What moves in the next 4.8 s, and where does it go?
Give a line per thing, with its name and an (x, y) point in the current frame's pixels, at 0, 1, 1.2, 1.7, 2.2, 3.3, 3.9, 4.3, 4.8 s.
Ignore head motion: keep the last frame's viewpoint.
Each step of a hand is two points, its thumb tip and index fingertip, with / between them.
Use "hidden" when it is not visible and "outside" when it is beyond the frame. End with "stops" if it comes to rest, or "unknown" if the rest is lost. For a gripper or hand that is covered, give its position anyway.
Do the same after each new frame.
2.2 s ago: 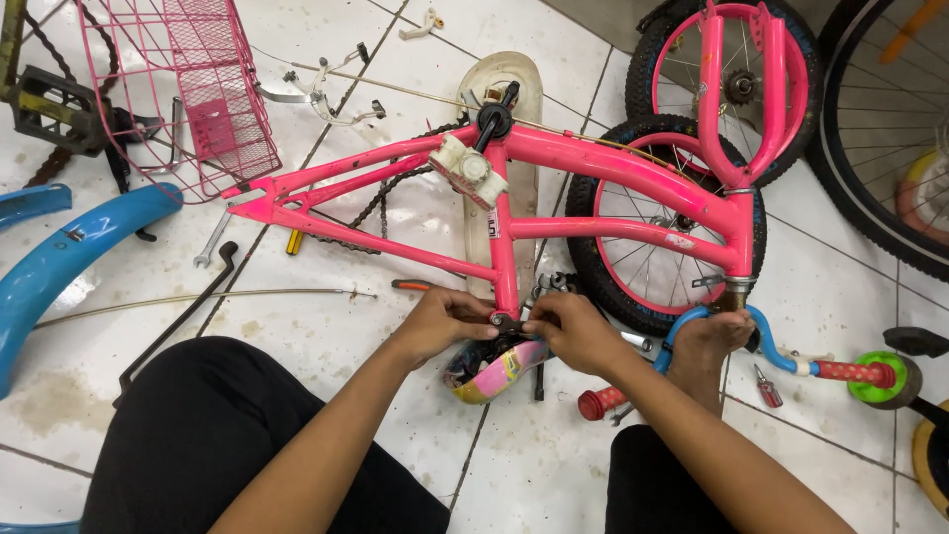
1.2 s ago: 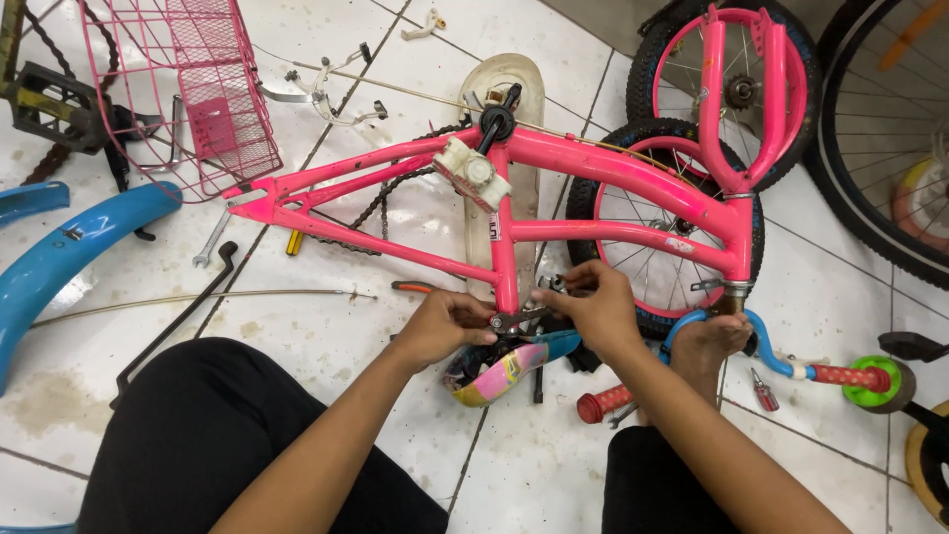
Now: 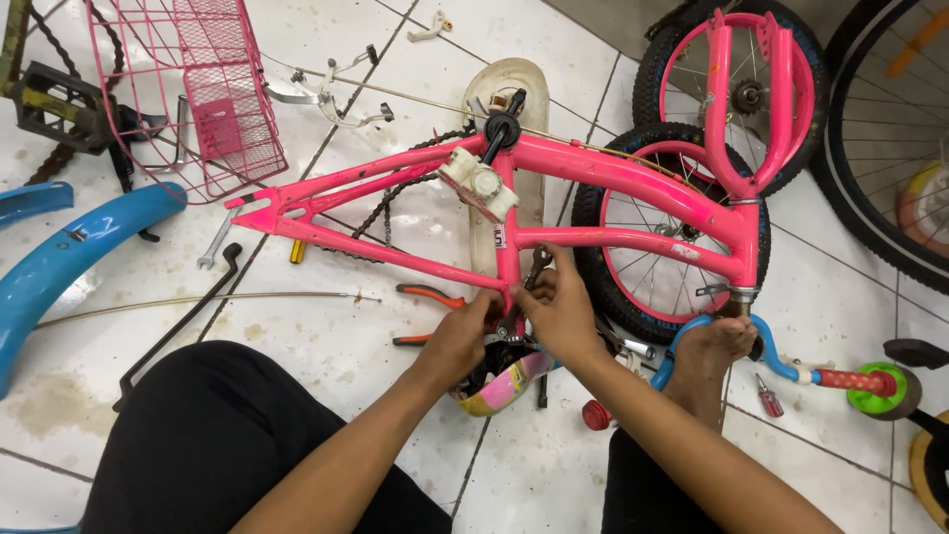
dark steel wrench: (529, 285) (575, 305) (573, 304) hidden hidden hidden hidden hidden hidden
black open-ended wrench: hidden hidden hidden hidden (575, 292) (486, 277) (470, 301) (484, 325) (472, 324)
left hand: (482, 327)/(503, 306) (485, 327)/(502, 298) (487, 340)/(509, 302) (524, 401)/(518, 307) (534, 403)/(519, 296) (511, 309)/(505, 307) (460, 306)/(414, 336) (477, 340)/(474, 328) (458, 339)/(456, 337)
right hand: (515, 292)/(540, 243) (581, 319)/(588, 308) (569, 324)/(578, 328) (554, 327)/(567, 333) (574, 283)/(570, 301) (494, 340)/(488, 308) (492, 340)/(489, 326) (497, 349)/(489, 337) (501, 339)/(492, 318)

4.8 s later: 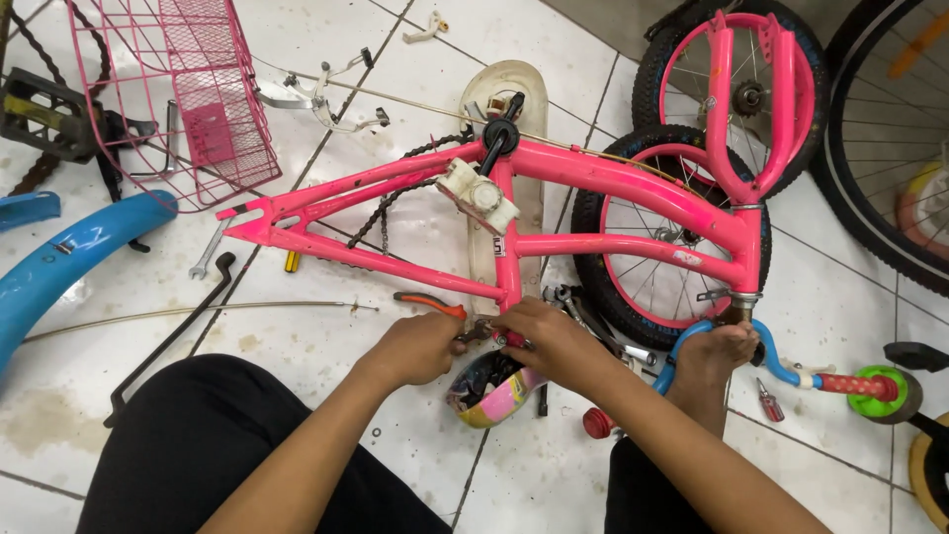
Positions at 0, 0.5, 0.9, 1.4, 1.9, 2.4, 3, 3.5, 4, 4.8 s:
left hand: (458, 351)/(456, 349) (462, 350)/(463, 350) (471, 351)/(475, 354) (481, 347)/(497, 330) (490, 346)/(500, 327) (492, 351)/(495, 333) (488, 351)/(497, 331) (486, 349)/(489, 333) (494, 356)/(482, 340) (491, 361)/(486, 336)
right hand: (501, 352)/(492, 331) (496, 349)/(494, 340) (497, 348)/(494, 337) (499, 349)/(495, 336) (500, 348)/(495, 336) (506, 351)/(497, 332) (575, 314)/(576, 300) (578, 322)/(581, 306) (581, 310)/(580, 298) (536, 319)/(553, 336)

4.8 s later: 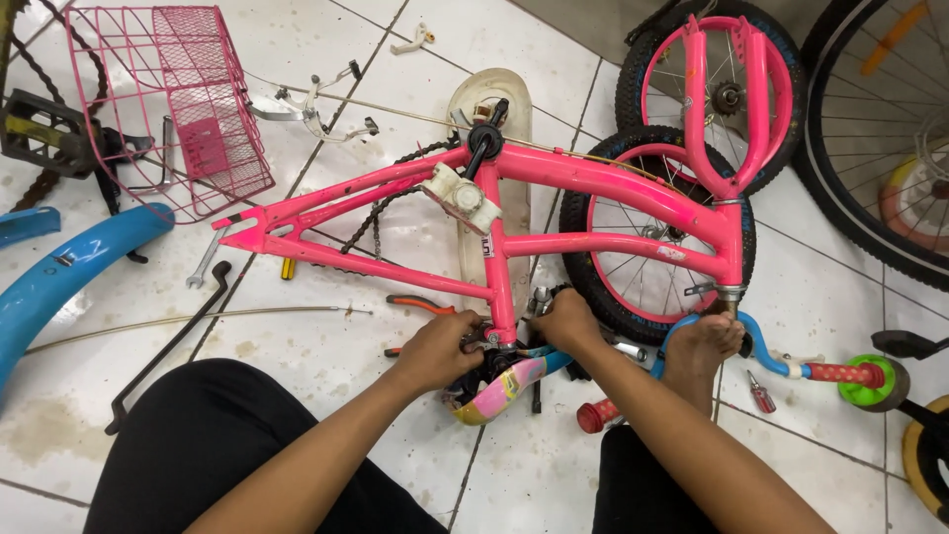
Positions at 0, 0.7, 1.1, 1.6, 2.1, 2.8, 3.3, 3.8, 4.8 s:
grey open-ended wrench: hidden (573, 277) (525, 335) (520, 327) (511, 335) (516, 338) (529, 347) (525, 346) (525, 327)
right hand: (528, 318)/(544, 334) (570, 291)/(563, 289) (519, 342)/(510, 331) (512, 335)/(512, 330) (502, 374)/(508, 336) (536, 387)/(534, 336) (544, 351)/(533, 355) (526, 353)/(519, 342) (521, 334)/(542, 301)

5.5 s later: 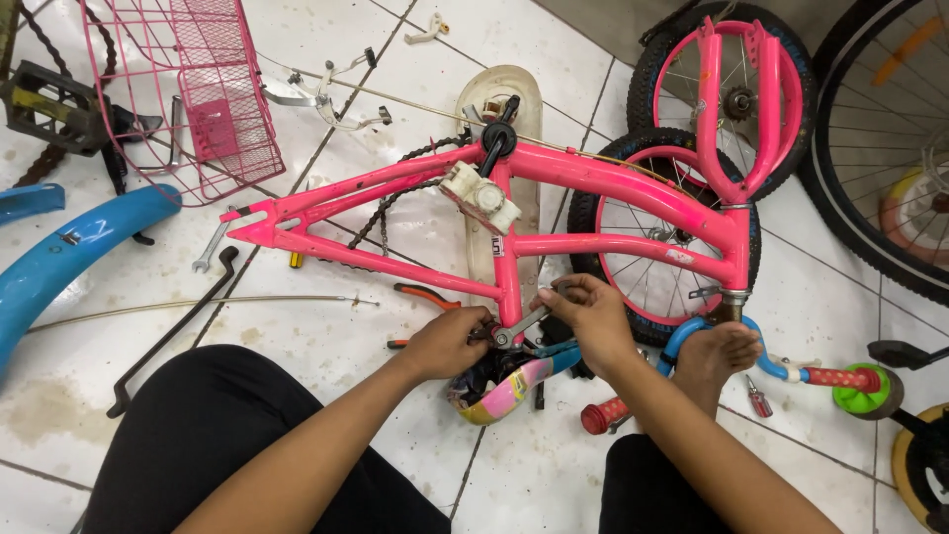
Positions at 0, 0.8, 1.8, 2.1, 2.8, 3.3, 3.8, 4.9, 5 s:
grey open-ended wrench: (532, 317) (496, 297) (539, 290) (549, 294) (555, 299) (530, 305) (523, 294) (494, 271) (475, 278)
left hand: (487, 344)/(490, 333) (493, 342)/(491, 340) (512, 345)/(495, 336) (514, 343)/(496, 336) (494, 326)/(484, 317) (489, 346)/(484, 321) (517, 344)/(486, 321) (494, 303)/(480, 329) (484, 309)/(477, 331)
right hand: (538, 292)/(551, 284) (489, 310)/(498, 290) (537, 317)/(544, 273) (545, 295)/(547, 272) (553, 298)/(567, 276) (537, 301)/(547, 288) (526, 291)/(545, 264) (478, 284)/(490, 247) (469, 290)/(473, 264)

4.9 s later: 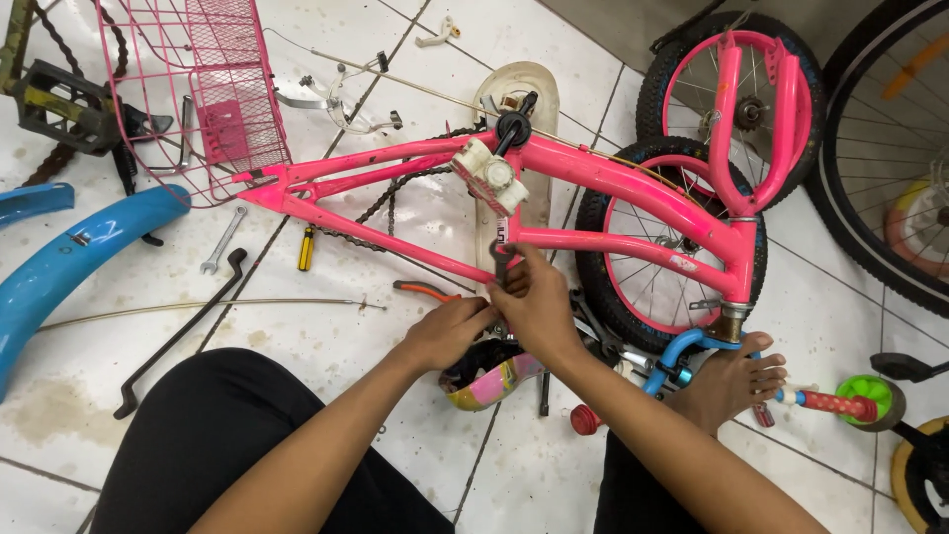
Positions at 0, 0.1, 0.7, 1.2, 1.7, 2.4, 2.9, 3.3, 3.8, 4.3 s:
dark steel wrench: hidden hidden hidden hidden hidden hidden hidden hidden (576, 311) (537, 338)
grey open-ended wrench: (503, 277) (483, 284) (503, 312) (491, 318) (596, 306) hidden hidden hidden hidden hidden
left hand: (504, 310)/(488, 334) (493, 315)/(484, 337) (477, 328)/(487, 335) (485, 345)/(488, 335) (512, 335)/(499, 332) (516, 333)/(503, 331) (514, 331)/(499, 331) (506, 325)/(497, 334) (484, 324)/(493, 334) (482, 323)/(488, 339)
right hand: (487, 290)/(500, 253) (478, 296)/(482, 269) (493, 335)/(517, 335) (490, 336)/(509, 339) (592, 311)/(590, 307) (587, 332)/(593, 330) (598, 323)/(607, 332) (593, 329)/(597, 326) (587, 325)/(588, 316) (548, 336)/(537, 335)

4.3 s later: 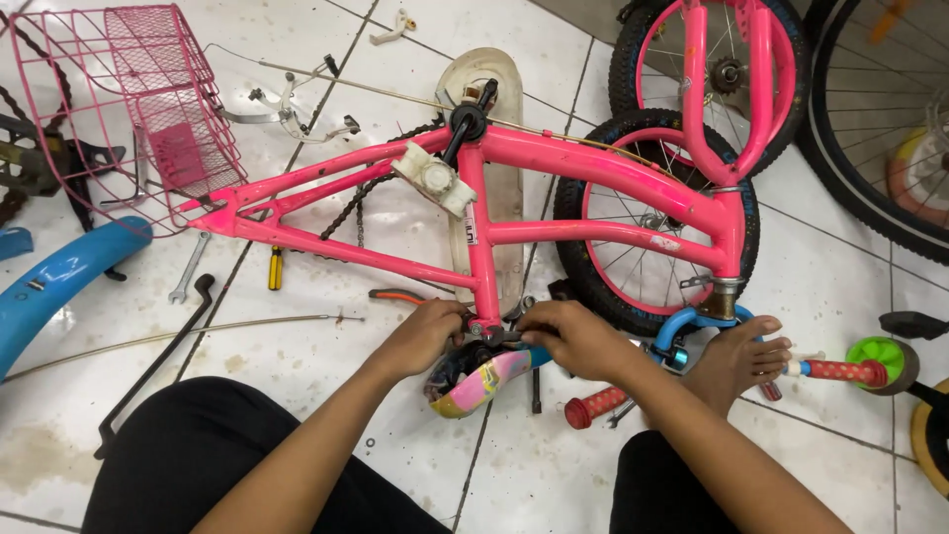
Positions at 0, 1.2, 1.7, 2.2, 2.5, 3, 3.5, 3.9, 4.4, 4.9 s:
dark steel wrench: (515, 337) (502, 329) (505, 324) (514, 316) (513, 316) (513, 306) (515, 303) (513, 297) (509, 293) (504, 288)
left hand: (459, 326)/(468, 341) (465, 330)/(470, 335) (479, 317)/(475, 330) (470, 315)/(472, 326) (475, 311)/(474, 331) (476, 313)/(473, 327) (475, 312)/(473, 332) (484, 337)/(473, 327) (481, 344)/(473, 329) (484, 350)/(473, 332)
right hand: (525, 333)/(514, 334) (504, 326)/(498, 328) (510, 324)/(511, 321) (513, 320)/(536, 308) (520, 320)/(524, 301) (516, 301)/(527, 277) (522, 289)/(530, 281) (516, 284)/(524, 265) (512, 277)/(517, 243) (497, 287)/(501, 265)

